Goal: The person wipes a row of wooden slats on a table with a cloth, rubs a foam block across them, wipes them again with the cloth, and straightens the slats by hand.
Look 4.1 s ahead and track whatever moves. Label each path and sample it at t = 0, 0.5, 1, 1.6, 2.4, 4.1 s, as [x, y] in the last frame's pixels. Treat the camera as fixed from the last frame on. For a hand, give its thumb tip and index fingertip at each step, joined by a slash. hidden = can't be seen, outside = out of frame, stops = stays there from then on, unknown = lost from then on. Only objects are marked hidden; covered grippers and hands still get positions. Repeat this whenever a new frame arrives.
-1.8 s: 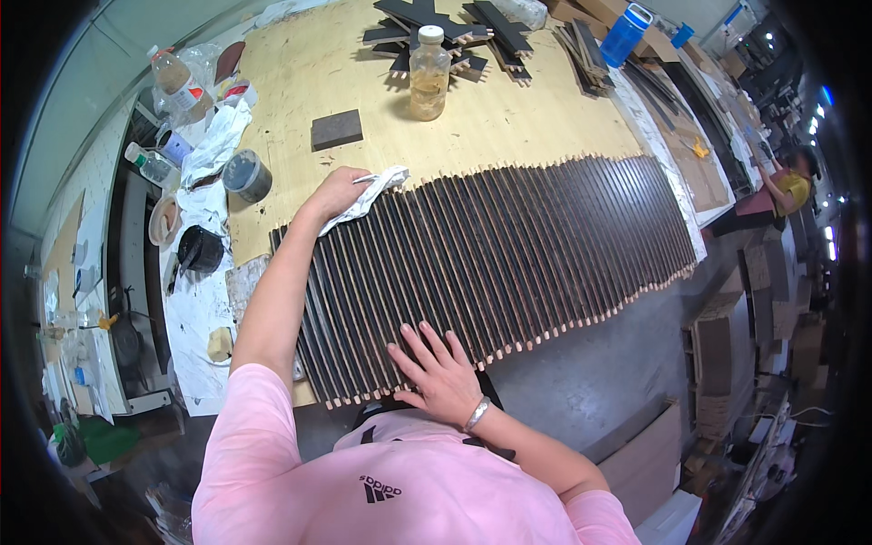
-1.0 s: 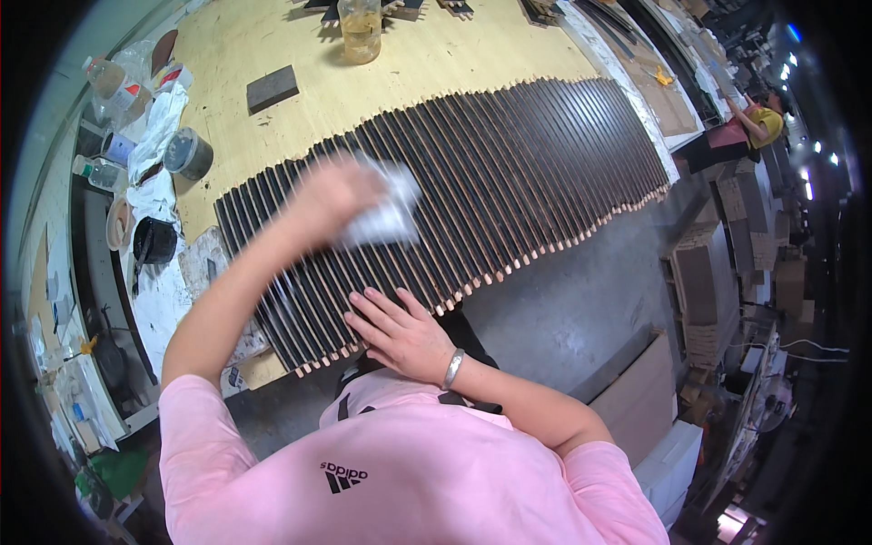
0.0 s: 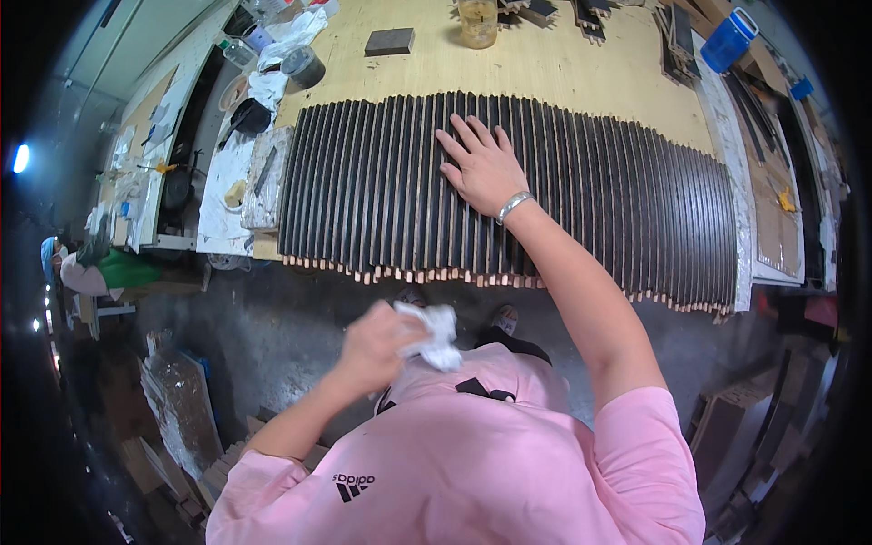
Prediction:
white cloth: [432, 335] [409, 324] [430, 315] [420, 321] [372, 192] [430, 269]
left hand: [406, 339]/[426, 327] [407, 323]/[371, 291] [429, 307]/[383, 282] [418, 316]/[385, 284] [380, 221]/[379, 213] [432, 286]/[424, 276]
right hand: [445, 169]/[443, 134] [430, 139]/[430, 105] [381, 116]/[382, 95] [380, 113]/[382, 90] [369, 127]/[350, 108] unknown

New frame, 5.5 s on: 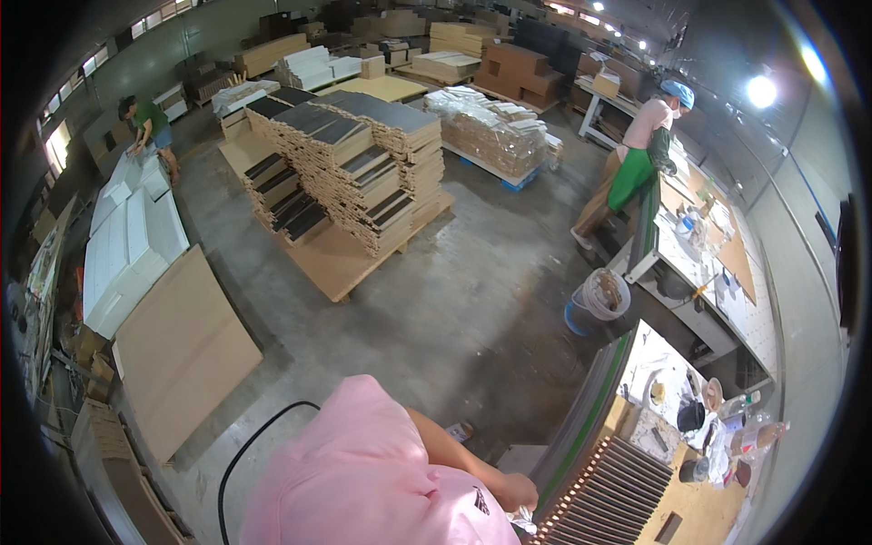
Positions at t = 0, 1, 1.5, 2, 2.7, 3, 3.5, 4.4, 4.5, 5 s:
white cloth: [523, 519] [509, 527] [495, 531] [495, 535] [629, 474] [636, 503] [603, 454] outside outside outside
yellow foam block: [657, 391] [657, 391] [657, 391] [657, 391] [657, 391] [657, 391] [657, 391] [656, 393] [653, 390] [637, 452]
left hand: [511, 514]/[517, 510] [501, 521]/[510, 520] [487, 525]/[493, 523] [493, 525]/[498, 526] [624, 458]/[635, 466] [632, 494]/[634, 503] [612, 446]/[612, 459] [650, 396]/[660, 387] [644, 394]/[654, 382] [626, 443]/[644, 447]
right hand: outside/[567, 466] outside/[630, 454] outside/[680, 518] unknown

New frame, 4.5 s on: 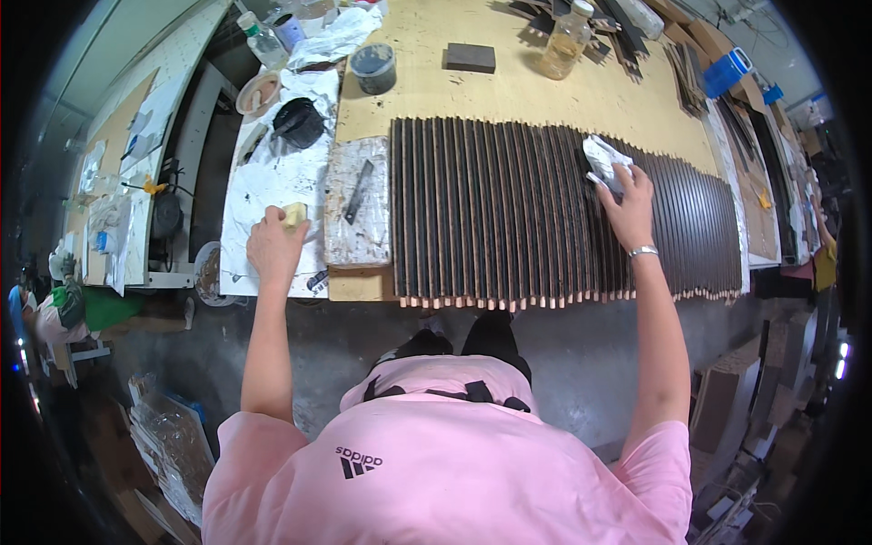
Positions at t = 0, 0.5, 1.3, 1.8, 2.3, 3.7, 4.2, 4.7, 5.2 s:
white cloth: [606, 162] [608, 162] [608, 159] [604, 159] [599, 159] [617, 146] stops
yellow foam block: [292, 215] [405, 240] [404, 299] [456, 300] [456, 333] [523, 315] [502, 253] [500, 156] [533, 136]
left hand: [302, 225]/[281, 219] [398, 267]/[391, 235] [402, 325]/[396, 303] [451, 332]/[447, 306] [460, 348]/[452, 330] [510, 333]/[519, 310] [481, 282]/[494, 253] [476, 174]/[493, 151] [497, 137]/[527, 134]
right hand: [603, 189]/[618, 166] [603, 189]/[618, 165] [601, 187]/[616, 164] [596, 186]/[612, 164] [601, 188]/[607, 165] [633, 160]/[629, 144] [632, 164]/[630, 147] stops

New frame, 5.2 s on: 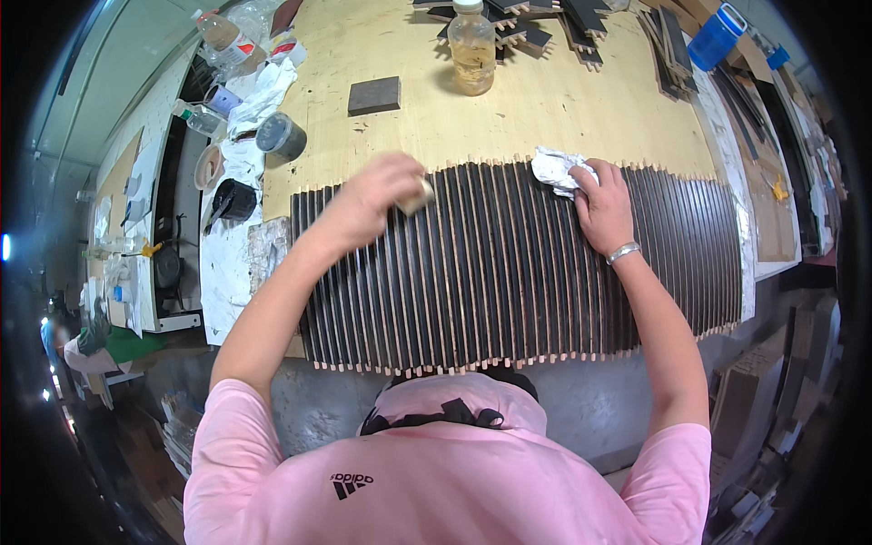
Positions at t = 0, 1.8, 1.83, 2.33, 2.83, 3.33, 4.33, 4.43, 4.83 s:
yellow foam block: [414, 192] [449, 155] [463, 161] [516, 251] [464, 189] [342, 198] [381, 195] [384, 208] [434, 191]
left hand: [383, 197]/[412, 189] [429, 158]/[457, 150] [437, 166]/[465, 160] [485, 238]/[514, 242] [453, 208]/[476, 195] [332, 217]/[342, 194] [363, 207]/[371, 179] [363, 216]/[370, 187] [400, 186]/[428, 176]

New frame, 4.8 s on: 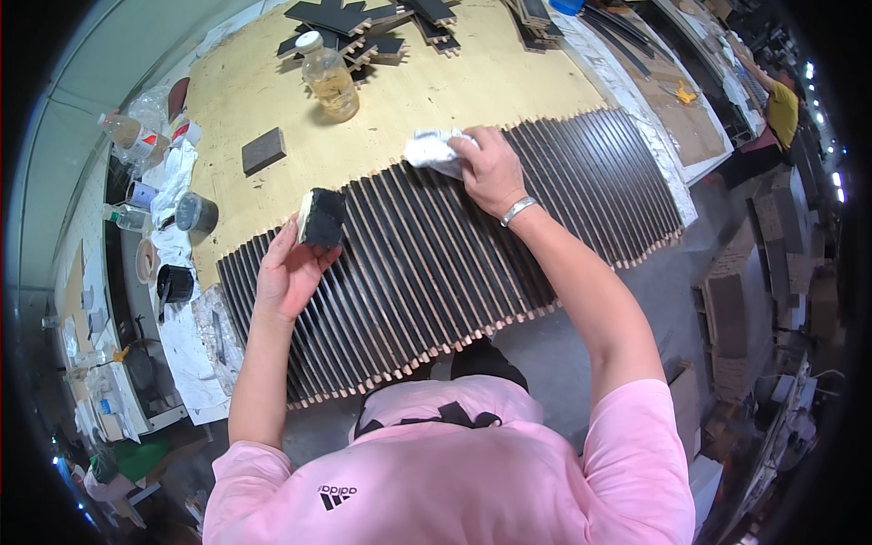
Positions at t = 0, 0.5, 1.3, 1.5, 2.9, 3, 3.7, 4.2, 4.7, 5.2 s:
white cloth: [437, 151] [649, 147] [627, 144] [627, 143] [623, 141] [623, 141] [624, 141] [648, 143] [668, 154] [657, 152]
yellow foam block: [320, 218] [444, 178] [519, 154] [508, 131] [603, 129] [585, 105] [607, 104] [680, 249] [656, 174] [678, 220]
left hand: [289, 224]/[312, 207] [439, 205]/[442, 164] [498, 151]/[521, 145] [491, 138]/[515, 128] [585, 121]/[605, 121] [573, 106]/[593, 102] [598, 106]/[614, 105] [667, 247]/[685, 243] [647, 185]/[665, 178] [660, 214]/[679, 214]
right hand: [465, 160]/[454, 144] [661, 131]/[665, 126] [630, 143]/[629, 135] [634, 143]/[632, 135] [633, 140]/[634, 133] [632, 140]/[634, 133] [633, 139]/[634, 132] [661, 137]/[661, 130] [672, 151]/[672, 145] [658, 154]/[658, 146]

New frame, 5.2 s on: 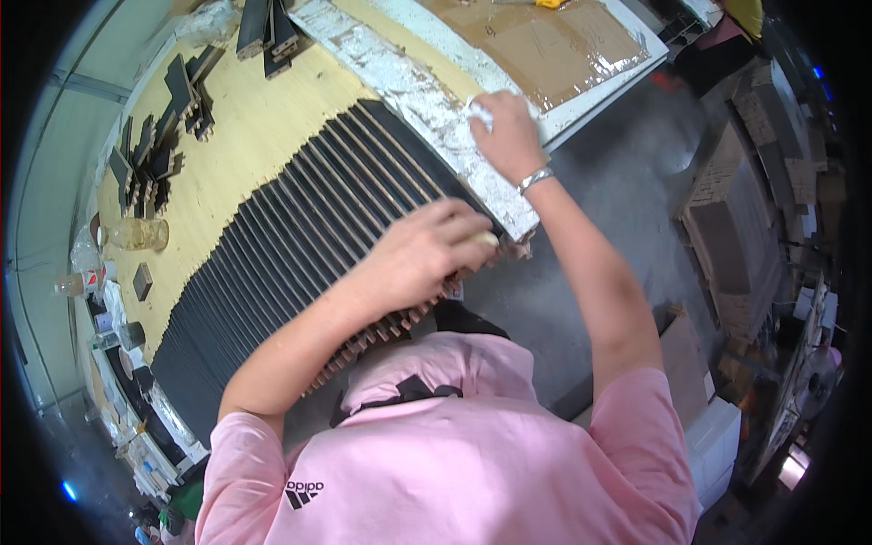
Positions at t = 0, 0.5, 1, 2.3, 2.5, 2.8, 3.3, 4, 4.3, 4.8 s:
white cloth: [476, 117] [496, 105] [449, 117] [453, 116] [447, 114] [450, 113] [456, 112] stops
yellow foam block: [481, 245] [385, 166] [417, 256] [314, 175] [277, 147] [286, 137] [364, 247] [250, 205] [249, 185] [251, 194]
left hand: [440, 247]/[482, 234] [369, 190]/[401, 165] [372, 261]/[411, 254] [278, 176]/[304, 157] [267, 159]/[288, 135] [269, 152]/[293, 125] [319, 242]/[355, 234] [240, 224]/[265, 202] [230, 198]/[252, 176] [228, 211]/[248, 188]
right hand: [477, 120]/[477, 106] [490, 92]/[489, 76] [451, 134]/[437, 111] [450, 134]/[444, 111] [447, 133]/[441, 110] [448, 133]/[442, 112] [451, 132]/[445, 111] stops

